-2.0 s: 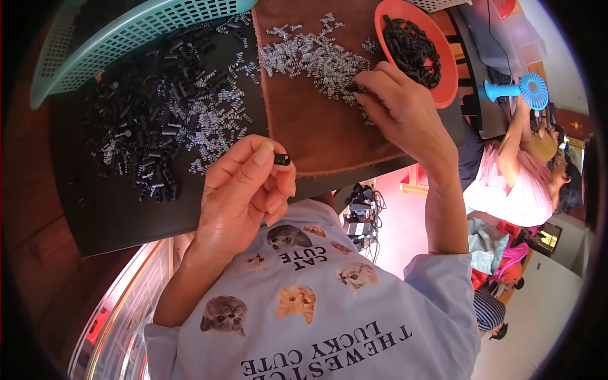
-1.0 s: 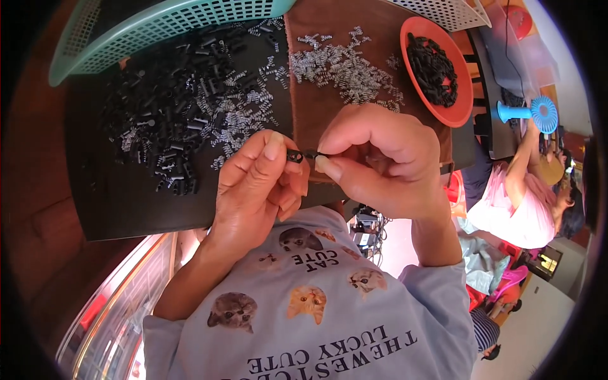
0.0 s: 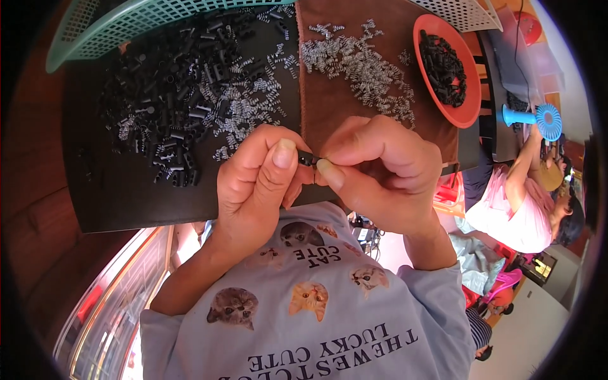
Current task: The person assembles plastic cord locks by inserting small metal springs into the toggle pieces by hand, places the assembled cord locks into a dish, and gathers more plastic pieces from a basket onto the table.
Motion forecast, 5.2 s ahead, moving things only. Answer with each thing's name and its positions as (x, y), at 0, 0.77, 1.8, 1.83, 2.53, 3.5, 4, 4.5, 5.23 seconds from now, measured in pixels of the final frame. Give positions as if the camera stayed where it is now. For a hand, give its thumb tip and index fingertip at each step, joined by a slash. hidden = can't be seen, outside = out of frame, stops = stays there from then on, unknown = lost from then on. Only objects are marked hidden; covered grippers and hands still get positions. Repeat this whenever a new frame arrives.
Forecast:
black cord lock barrel: (305, 158) (303, 164) (312, 207) (313, 208) hidden hidden hidden hidden hidden
black cord lock plunger: (316, 162) (311, 168) (311, 221) (311, 222) hidden hidden hidden hidden hidden
red plastic dish: (447, 70) (447, 70) (447, 70) (447, 70) (447, 70) (454, 65) outside hidden (517, 6)
batch of assembled black cord locks: (443, 69) (443, 69) (443, 69) (443, 69) (443, 69) (452, 66) outside hidden hidden
left hand: (282, 146)/(307, 152) (287, 149)/(299, 158) (292, 181)/(303, 201) (296, 180)/(303, 203) (300, 162)/(301, 199) (300, 179)/(292, 198) (301, 176)/(292, 194) (305, 177)/(295, 191) (309, 180)/(294, 191)
right hand: (323, 168)/(336, 174) (321, 171)/(331, 175) (295, 225)/(314, 190) (296, 225)/(314, 190) (448, 82)/(455, 69) (449, 118)/(450, 108) (524, 80)/(528, 67) unknown

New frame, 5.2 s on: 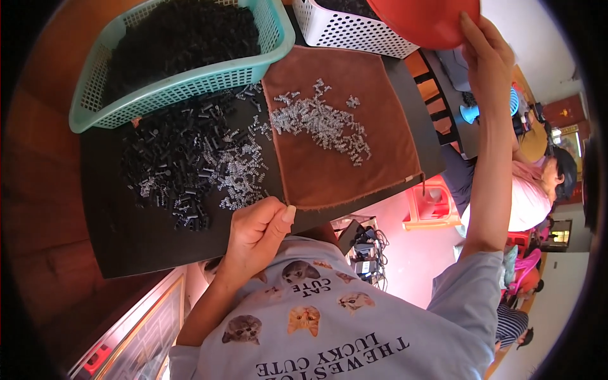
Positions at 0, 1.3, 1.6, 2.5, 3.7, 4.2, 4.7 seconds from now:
red plastic dish: (425, 17) (386, 103) stops
pile of black plastic pieces: (176, 157) (176, 157) (176, 161) (202, 148) (207, 147) (218, 151) (208, 154)
left hand: (293, 210)/(284, 222) (245, 227)/(235, 226) (197, 196)/(161, 166) (235, 178)/(192, 124) (193, 171)/(187, 141) (196, 150)/(195, 132) (164, 140)/(167, 129)
right hand: (469, 22)/(462, 18) (215, 159)/(193, 133) (185, 154)/(163, 128) (212, 147)/(200, 117) (253, 135)/(235, 124) (284, 138)/(267, 129) (258, 206)/(236, 192)

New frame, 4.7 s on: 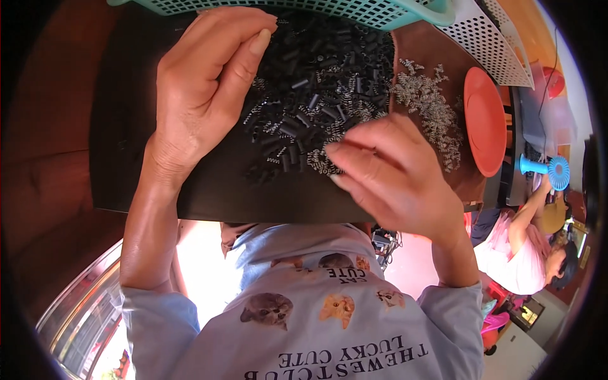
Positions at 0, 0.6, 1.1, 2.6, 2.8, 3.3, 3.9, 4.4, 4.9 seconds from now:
pile of black plastic pieces: (309, 85) (301, 82) (301, 82) (310, 82) (316, 78) (305, 64) (303, 72) (286, 69) (286, 69)
left hand: (259, 39)/(268, 27) (61, 117)/(74, 92) (133, 133)/(130, 107) (266, 45)/(252, 20) (272, 33)/(273, 11) (259, 36)/(266, 21) (249, 36)/(255, 25) (245, 36)/(253, 24) (257, 41)/(264, 26)
right hand: (349, 178)/(339, 152) (339, 185)/(333, 172) (343, 188)/(339, 177) (331, 196)/(327, 166) (281, 201)/(273, 179) (302, 139)/(293, 124) (345, 148)/(343, 139) (350, 128)/(352, 120) (381, 126)/(382, 118)

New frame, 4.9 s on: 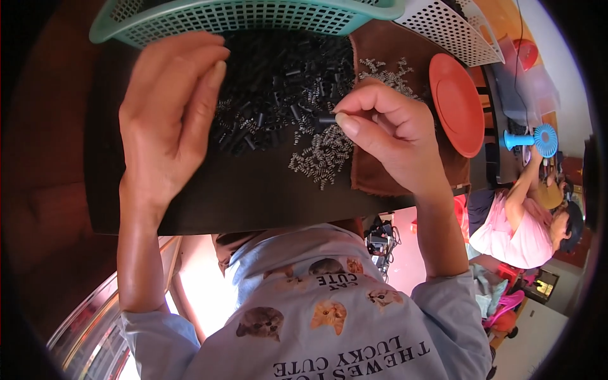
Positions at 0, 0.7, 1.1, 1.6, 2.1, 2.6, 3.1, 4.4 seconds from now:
black cord lock barrel: (326, 120) (341, 168) (333, 185) (256, 177) (290, 196) (317, 197) (317, 197) (324, 210)
small metal spring: hidden hidden hidden hidden hidden (339, 183) (326, 197) hidden
left hand: (216, 66)/(220, 52) (321, 160)/(339, 172) (313, 176)/(327, 189) (236, 185)/(251, 176) (266, 190)/(290, 193) (293, 187)/(317, 195) (292, 186)/(316, 191) (305, 198)/(322, 212)
right hand: (344, 124)/(343, 117) (353, 173)/(351, 163) (358, 184)/(356, 164) (377, 169)/(371, 161) (358, 179)/(359, 172) (359, 178)/(346, 173) (324, 203)/(331, 194) unknown

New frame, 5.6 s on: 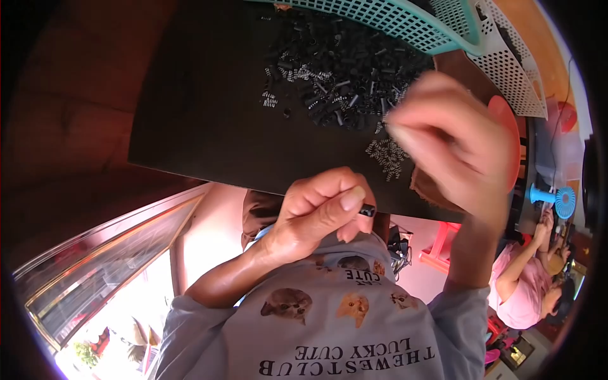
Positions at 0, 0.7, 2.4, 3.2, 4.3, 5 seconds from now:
black cord lock barrel: (367, 210) (363, 199) (432, 188) (436, 196) (432, 200) (507, 150)
black cord lock plunger: hidden hidden (425, 191) (422, 204) (403, 218) hidden
left hand: (359, 192)/(370, 215) (352, 188)/(364, 204) (400, 167)/(401, 192) (406, 180)/(407, 197) (409, 182)/(396, 204) (421, 217)/(389, 227)
right hand: (431, 139)/(432, 131) (306, 97)/(302, 91) (428, 198)/(433, 198) (422, 209)/(429, 202) (398, 212)/(410, 188) (507, 154)/(510, 151)

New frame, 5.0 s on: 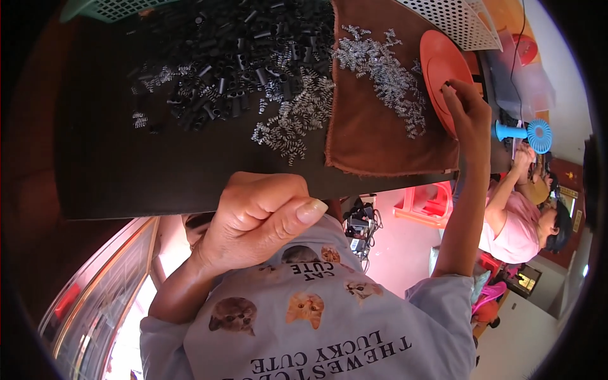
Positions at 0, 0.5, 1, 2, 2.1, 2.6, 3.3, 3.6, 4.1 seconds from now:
black cord lock barrel: (447, 85) (418, 66) stops
black cord lock barrel: hidden hidden (293, 84) (298, 100) (302, 104) (295, 181) (235, 138) (243, 139) (268, 155)
small metal spring: hidden hidden hidden hidden hidden hidden hidden (308, 140) (285, 155)
left hand: (323, 205)/(291, 223) (326, 200)/(290, 218) (320, 198)/(287, 216) (302, 174)/(299, 200) (292, 167)/(298, 197) (271, 169)/(300, 168) (198, 125)/(245, 146) (206, 126)/(251, 143) (233, 139)/(272, 150)
right hand: (449, 89)/(452, 86) (315, 102)/(310, 79) (302, 94)/(297, 75) (306, 106)/(301, 90) (309, 112)/(304, 95) (308, 191)/(296, 169) (322, 151)/(313, 141) (324, 143)/(322, 136) (311, 158)/(309, 154)

